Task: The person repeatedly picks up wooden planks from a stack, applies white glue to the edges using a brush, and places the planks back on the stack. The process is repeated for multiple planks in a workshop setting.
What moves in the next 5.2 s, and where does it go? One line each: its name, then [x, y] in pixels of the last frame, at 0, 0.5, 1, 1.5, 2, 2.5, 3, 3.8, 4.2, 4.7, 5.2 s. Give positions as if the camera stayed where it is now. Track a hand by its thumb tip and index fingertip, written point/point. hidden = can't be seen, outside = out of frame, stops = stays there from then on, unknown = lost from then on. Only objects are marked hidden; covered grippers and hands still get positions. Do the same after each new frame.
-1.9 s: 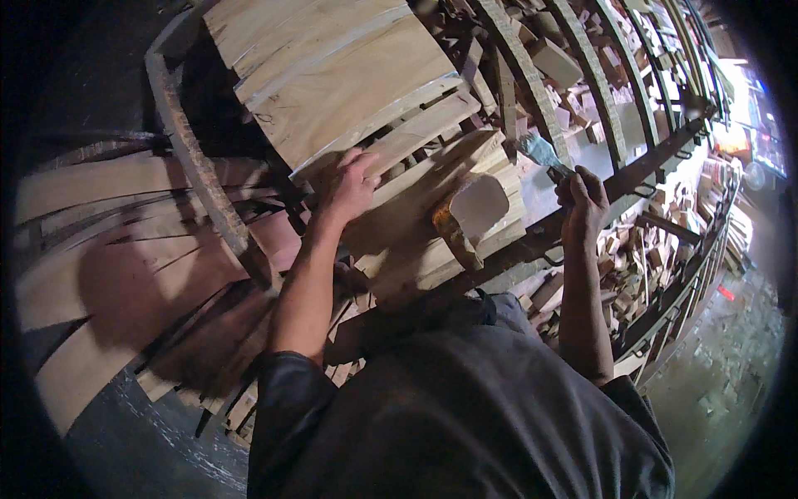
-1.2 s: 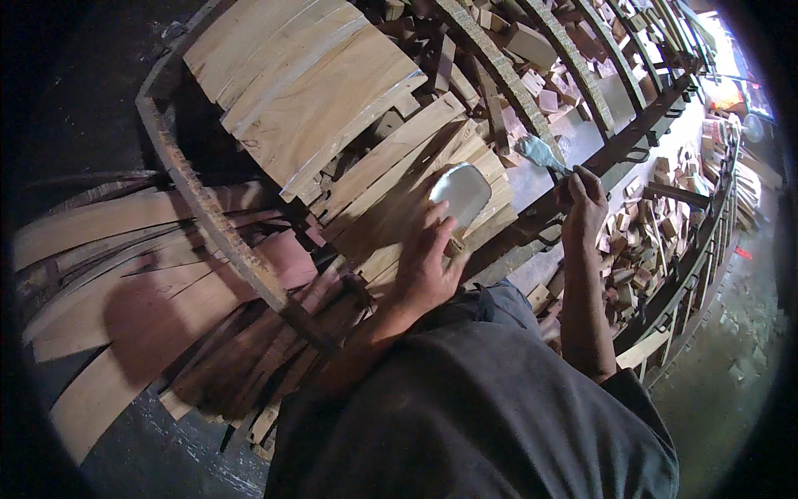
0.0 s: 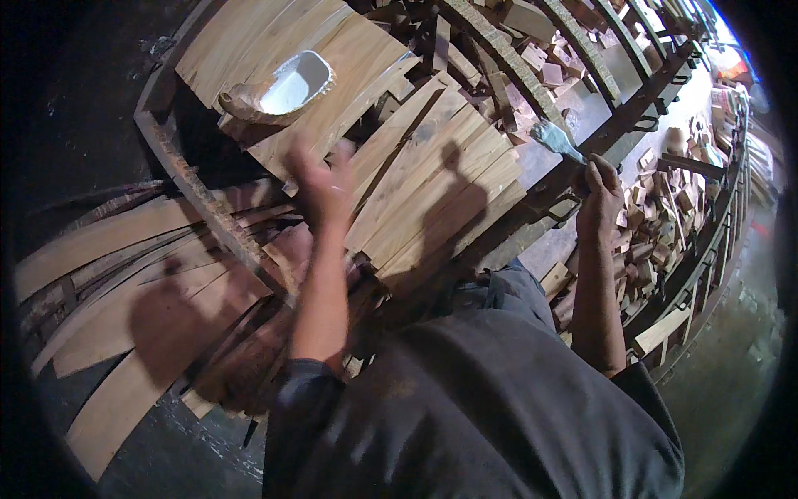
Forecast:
glue brush: [561, 143] [569, 143] [567, 147] [563, 146] [559, 144] [553, 125] [490, 107] [501, 109] [509, 94] [544, 132] [543, 137]
narrow wooden plank with dark knot: [390, 137] [399, 160] [370, 158] [339, 101] [322, 112] stops
wide pale wooden plank: [436, 191] [436, 191] [436, 191] [436, 191] [436, 191] [436, 191] [436, 191] [424, 202] [410, 209] [410, 222] [401, 210]
left hand: [341, 152]/[310, 129] [384, 173]/[394, 165] [352, 161]/[373, 162] [317, 140]/[317, 127] [392, 160]/[378, 130] [377, 216]/[337, 204] [365, 252]/[355, 248] [362, 265]/[357, 249] [352, 294]/[351, 288] [351, 303]/[363, 297] [340, 293]/[338, 282]
right hand: [593, 164]/[592, 156] [598, 163]/[596, 155] [596, 169]/[594, 159] [595, 168]/[593, 160] [592, 165]/[590, 158] [570, 152]/[559, 142] [520, 119]/[509, 117] [528, 123]/[516, 117] [535, 122]/[524, 111] [565, 156]/[556, 150] [563, 161]/[558, 154]

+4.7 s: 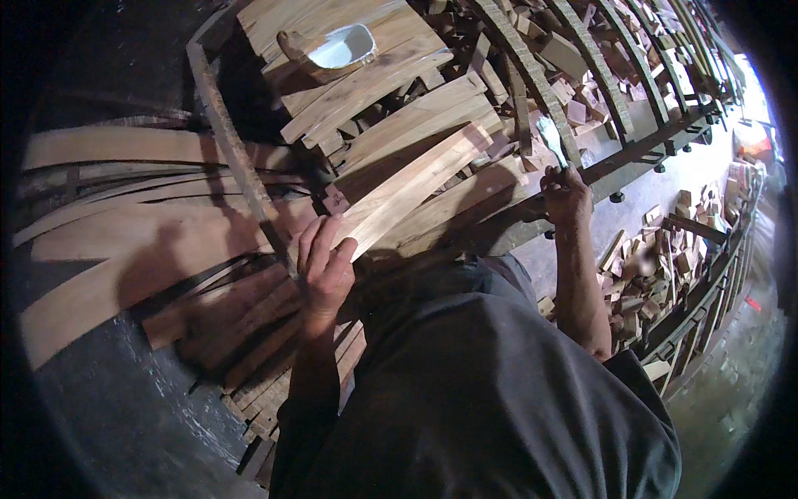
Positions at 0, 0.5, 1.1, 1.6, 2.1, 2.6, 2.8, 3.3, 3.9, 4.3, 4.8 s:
glue brush: [552, 142] [551, 145] [440, 157] [437, 147] [350, 221] [497, 109] [468, 123] [442, 129] [482, 125] [506, 106] [348, 213]
wide pale wooden plank: [411, 187] [406, 175] [400, 161] [398, 159] [408, 154] [390, 166] [389, 161] [393, 158] [396, 162] [401, 159] [414, 153]
left hand: [336, 244]/[349, 240] [328, 236]/[330, 222] [337, 221]/[324, 208] [338, 218]/[323, 205] [332, 224]/[324, 207] [330, 218]/[320, 206] [330, 217]/[320, 206] [333, 217]/[324, 208] [331, 216]/[318, 205] [333, 216]/[322, 205] [331, 225]/[324, 211]
right hand: [569, 167]/[561, 162] [566, 171]/[563, 164] [480, 155]/[483, 151] [473, 145]/[478, 140] [392, 230]/[395, 214] [517, 120]/[520, 119] [491, 141]/[495, 139] [475, 142]/[468, 152] [506, 129]/[516, 132] [525, 108]/[532, 109] [390, 226]/[393, 210]

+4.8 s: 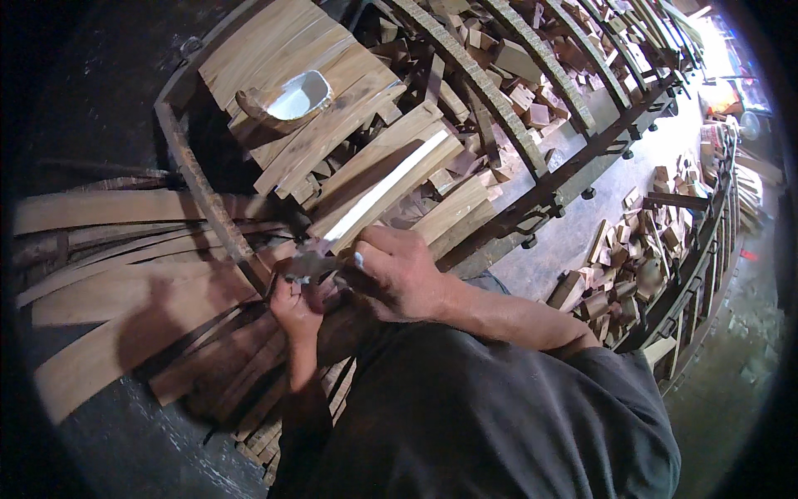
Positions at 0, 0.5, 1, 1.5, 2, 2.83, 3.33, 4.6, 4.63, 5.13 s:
glue brush: [322, 264] [365, 214] [355, 224] [436, 154] [434, 110] [409, 93] [404, 90] [435, 132] [437, 131] [453, 107]
wide pale wooden plank: [378, 195] [364, 203] [362, 208] [354, 209] [349, 194] [344, 160] stops
narrow pale wooden plank: [362, 173] [362, 173] [362, 173] [362, 173] [362, 173] [362, 173] [362, 173] [371, 194] [371, 195] [330, 189]
left hand: [312, 273]/[303, 260] [318, 264]/[303, 251] [316, 270]/[303, 263] [308, 265]/[299, 258] [288, 253]/[283, 245] [299, 208]/[297, 221] [302, 208]/[297, 217] [335, 251]/[331, 247] [337, 253]/[333, 248] [313, 265]/[300, 255]
right hand: [362, 270]/[362, 256] [404, 222]/[407, 216] [385, 214]/[392, 210] [460, 150]/[461, 155] [463, 122]/[455, 123] [433, 86]/[434, 87] [429, 87]/[427, 88] [461, 130]/[457, 128] [463, 131]/[459, 130] [477, 116]/[462, 115]

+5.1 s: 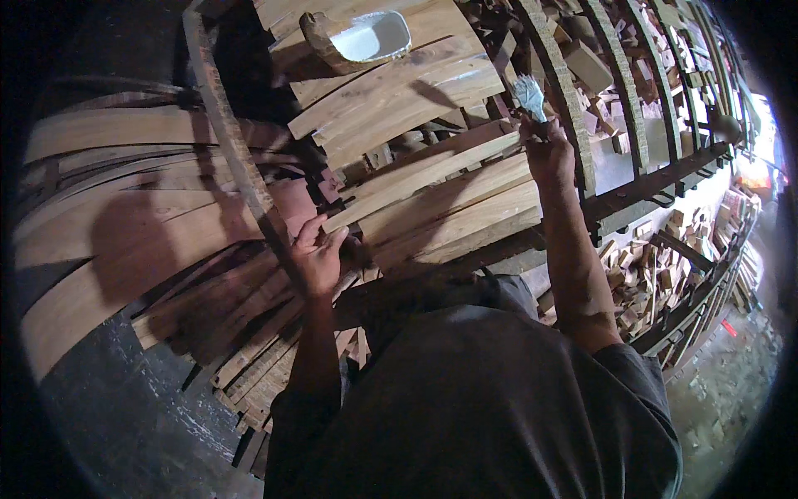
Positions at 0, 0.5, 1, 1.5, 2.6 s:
glue brush: [532, 102] [523, 117] [409, 41] [408, 29] [433, 185]
narrow pale wooden plank: [420, 180] [418, 192] [421, 186] [413, 186] [393, 196]
left hand: [342, 231]/[328, 216] [337, 257]/[343, 257] [345, 252]/[344, 241] [347, 261]/[342, 249] [310, 228]/[316, 225]
right hand: [555, 122]/[539, 114] [550, 132]/[546, 136] [441, 37]/[446, 30] [428, 14]/[432, 19] [481, 172]/[479, 178]

